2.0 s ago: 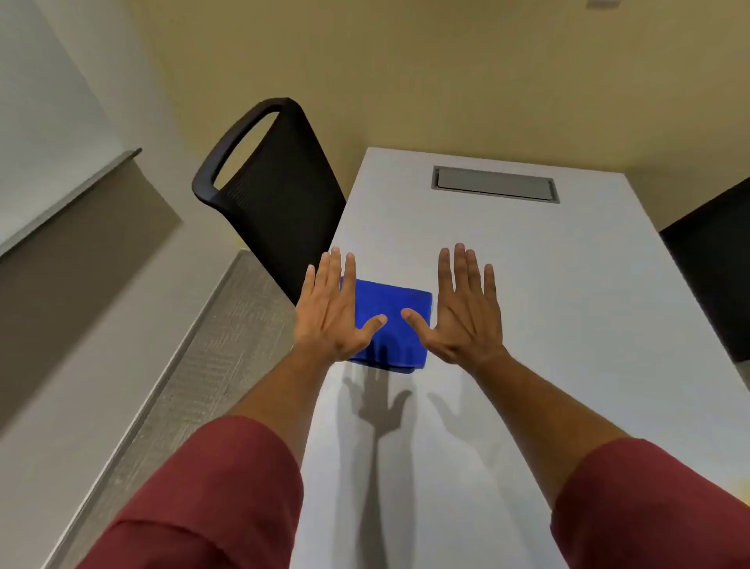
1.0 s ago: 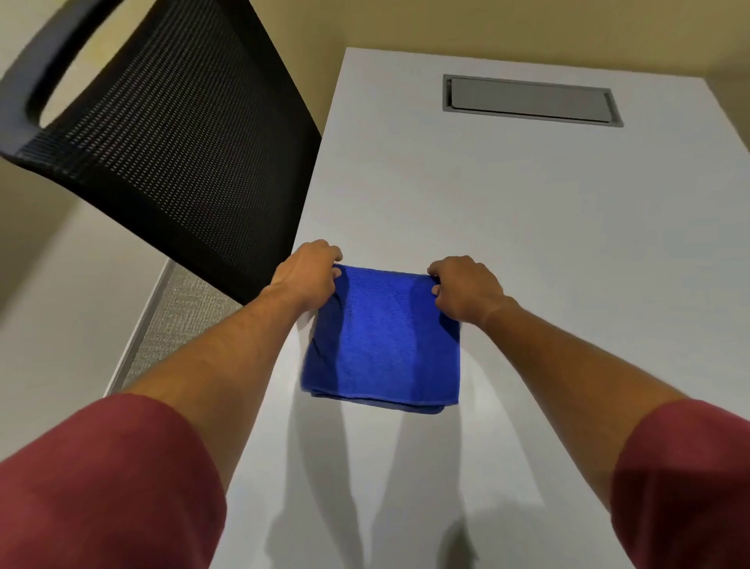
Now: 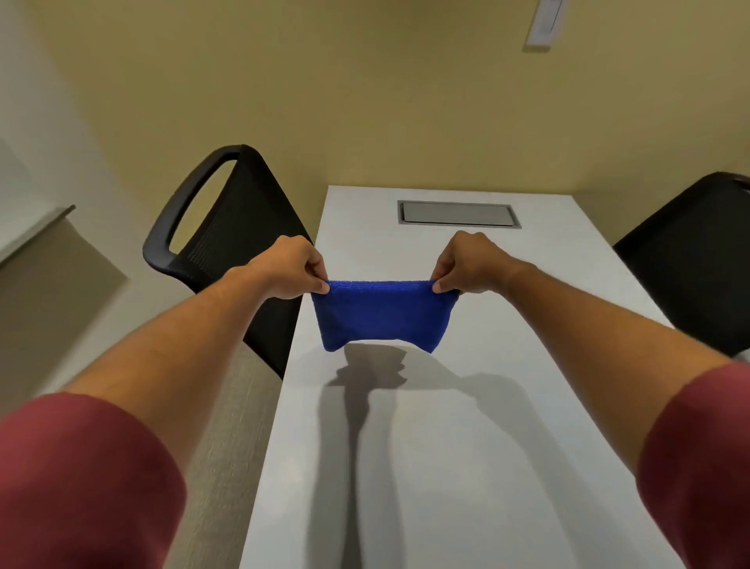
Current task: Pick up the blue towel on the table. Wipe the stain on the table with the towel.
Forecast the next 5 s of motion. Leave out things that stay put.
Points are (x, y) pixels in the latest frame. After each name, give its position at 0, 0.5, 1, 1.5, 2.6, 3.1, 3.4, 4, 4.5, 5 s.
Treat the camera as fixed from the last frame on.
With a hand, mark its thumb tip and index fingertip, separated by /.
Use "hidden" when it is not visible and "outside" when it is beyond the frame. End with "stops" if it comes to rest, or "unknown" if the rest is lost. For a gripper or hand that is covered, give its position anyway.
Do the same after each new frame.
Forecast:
blue towel: (384, 312) (491, 340) outside outside outside outside outside outside (743, 498) outside
left hand: (326, 287)/(327, 286) (399, 268)/(390, 267) (660, 359)/(647, 356) outside outside outside (712, 483)/(699, 477) (677, 512)/(637, 469) (670, 512)/(634, 468) (671, 513)/(637, 468)
right hand: (441, 287)/(436, 285) (571, 275)/(575, 270) outside outside outside outside outside (713, 545)/(693, 485) (684, 485)/(671, 439) (727, 475)/(731, 436)

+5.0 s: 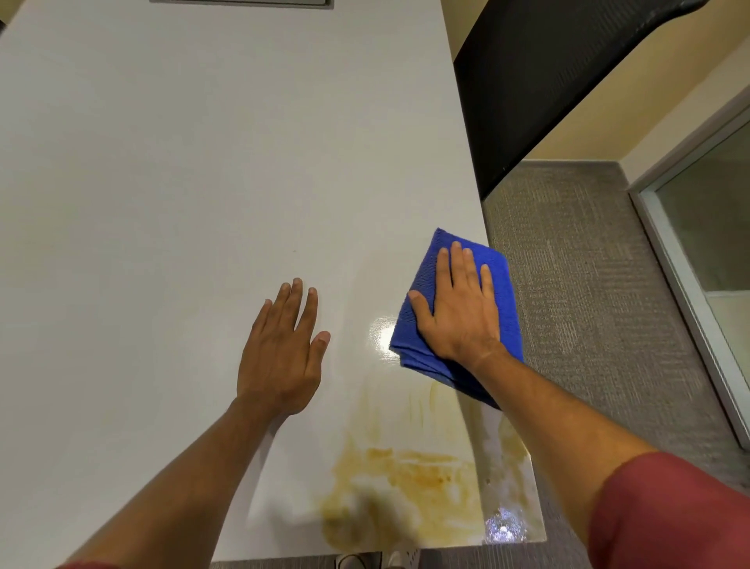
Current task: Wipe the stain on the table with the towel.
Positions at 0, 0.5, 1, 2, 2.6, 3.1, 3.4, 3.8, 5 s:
blue towel: (464, 312) (475, 353) (443, 379) (402, 454) (433, 474) (484, 477) (502, 481) (500, 441) (500, 376)
left hand: (318, 331)/(306, 288) (314, 343)/(300, 301) (309, 379)/(293, 335) (295, 436)/(283, 384) (301, 435)/(283, 385) (307, 435)/(294, 384) (311, 435)/(298, 384) (311, 435)/(299, 384) (319, 424)/(304, 371)
right hand: (416, 291)/(449, 252) (436, 329)/(465, 287) (363, 378)/(377, 322) (315, 459)/(340, 399) (358, 498)/(376, 435) (422, 487)/(440, 428) (445, 479)/(466, 421) (474, 429)/(502, 384) (488, 346)/(513, 315)

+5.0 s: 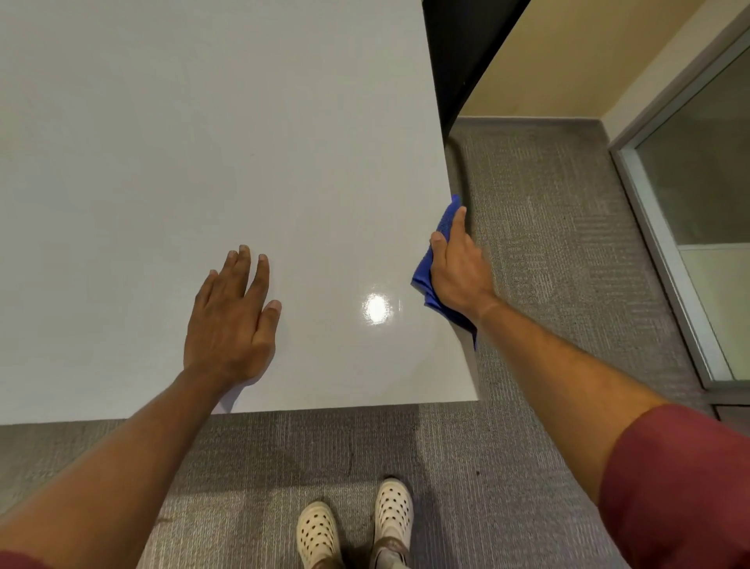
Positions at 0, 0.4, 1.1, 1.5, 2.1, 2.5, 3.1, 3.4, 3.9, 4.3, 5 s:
blue towel: (450, 270) (456, 326) (411, 380) (407, 373) (384, 373) (386, 381) (390, 379) (347, 373) (387, 376) (360, 372) (374, 377)
left hand: (271, 301)/(258, 257) (262, 302)/(249, 265) (254, 349)/(242, 303) (255, 349)/(243, 302) (252, 348)/(244, 301) (254, 356)/(242, 304) (240, 367)/(227, 314) (238, 367)/(228, 315) (241, 370)/(228, 314) stops
right hand: (437, 237)/(463, 213) (429, 311)/(461, 273) (320, 407)/(349, 343) (335, 400)/(347, 351) (351, 408)/(344, 351) (311, 405)/(328, 351) (320, 401)/(340, 351) (282, 405)/(281, 354) (306, 403)/(329, 351) (326, 407)/(319, 354) (321, 407)/(321, 354)

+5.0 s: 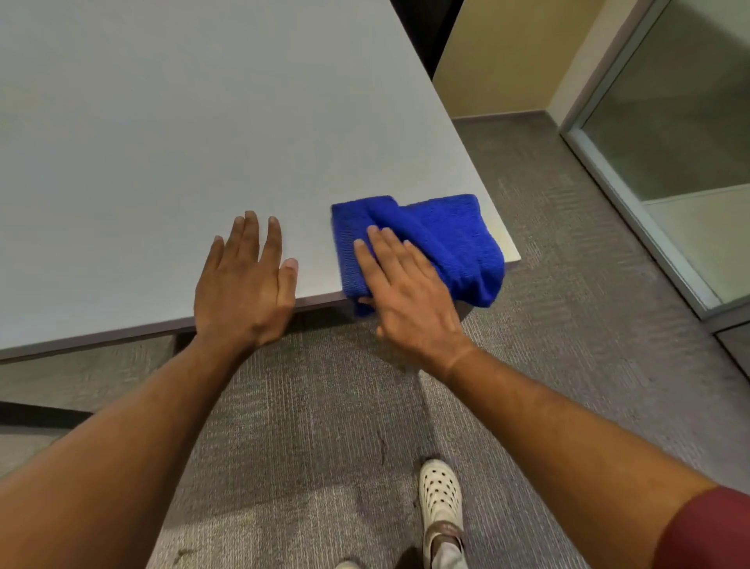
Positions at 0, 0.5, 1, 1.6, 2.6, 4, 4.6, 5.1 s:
blue towel: (417, 250) (428, 248) (421, 248) (440, 246) (436, 232) (429, 162) (423, 158) (415, 151)
left hand: (290, 259)/(267, 217) (290, 259)/(269, 217) (290, 259)/(268, 218) (293, 260)/(270, 220) (294, 242)/(268, 206) (327, 153)/(296, 131) (325, 157)/(296, 129) (324, 159)/(296, 132)
right hand: (368, 295)/(363, 236) (433, 250)/(494, 260) (411, 243)/(469, 254) (440, 236)/(495, 254) (438, 191)/(487, 176) (431, 124)/(449, 104) (424, 123)/(442, 101) (422, 118)/(443, 105)

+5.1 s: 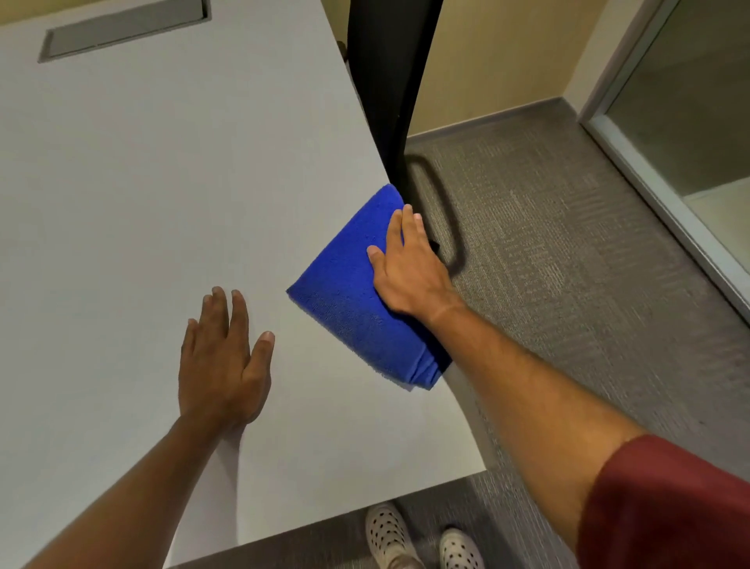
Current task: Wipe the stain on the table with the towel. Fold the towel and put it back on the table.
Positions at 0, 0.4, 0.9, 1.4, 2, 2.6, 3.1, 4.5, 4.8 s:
blue towel: (375, 287) (372, 282) (386, 347) (414, 425) (402, 439) (317, 483) (309, 482) (236, 540) outside
left hand: (263, 334)/(233, 295) (264, 335)/(234, 294) (261, 335)/(226, 296) (263, 417)/(222, 381) (261, 430)/(218, 383) (233, 461)/(206, 396) (228, 464)/(232, 438) (2, 525)/(16, 510) unknown
right hand: (376, 254)/(405, 222) (378, 245)/(402, 215) (390, 310)/(419, 269) (405, 415)/(447, 350) (390, 439)/(442, 369) (288, 486)/(357, 419) (353, 413)/(336, 385) (349, 352)/(334, 345) (125, 130)/(114, 163)

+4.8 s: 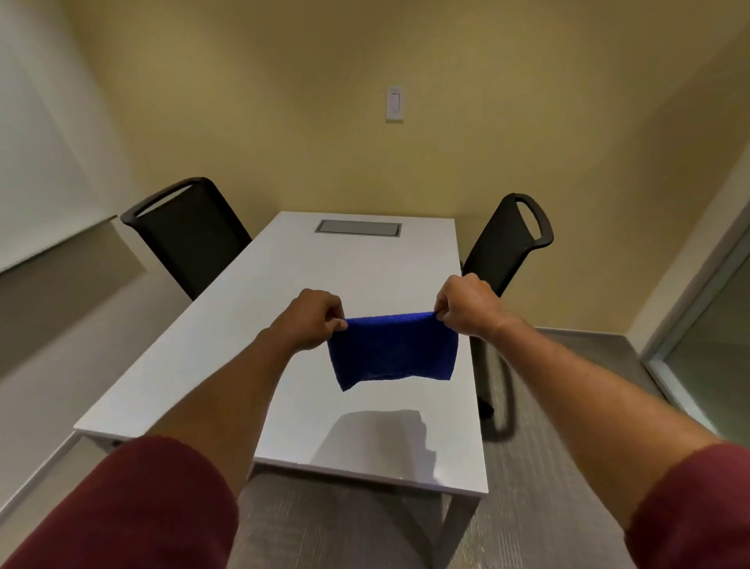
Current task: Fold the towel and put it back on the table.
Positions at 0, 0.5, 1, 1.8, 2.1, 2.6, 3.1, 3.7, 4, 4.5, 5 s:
blue towel: (393, 347) (367, 318) (319, 303) (194, 271) (193, 262) (193, 242) (200, 247) (215, 285) (235, 299) stops
left hand: (341, 318)/(340, 320) (304, 277)/(295, 280) (248, 257)/(238, 258) (144, 233)/(134, 233) (148, 232)/(140, 232) (157, 222)/(152, 221) (177, 234)/(173, 233) (197, 264)/(195, 264) (219, 274)/(222, 272) (212, 312)/(213, 309) (204, 310)/(204, 312)
right hand: (444, 307)/(436, 308) (421, 257)/(415, 257) (366, 239)/(365, 236) (239, 224)/(238, 224) (233, 221)/(232, 222) (226, 209)/(225, 213) (232, 228)/(232, 231) (252, 264)/(250, 264) (267, 275)/(269, 274) (248, 311)/(250, 313) (248, 305)/(248, 313)

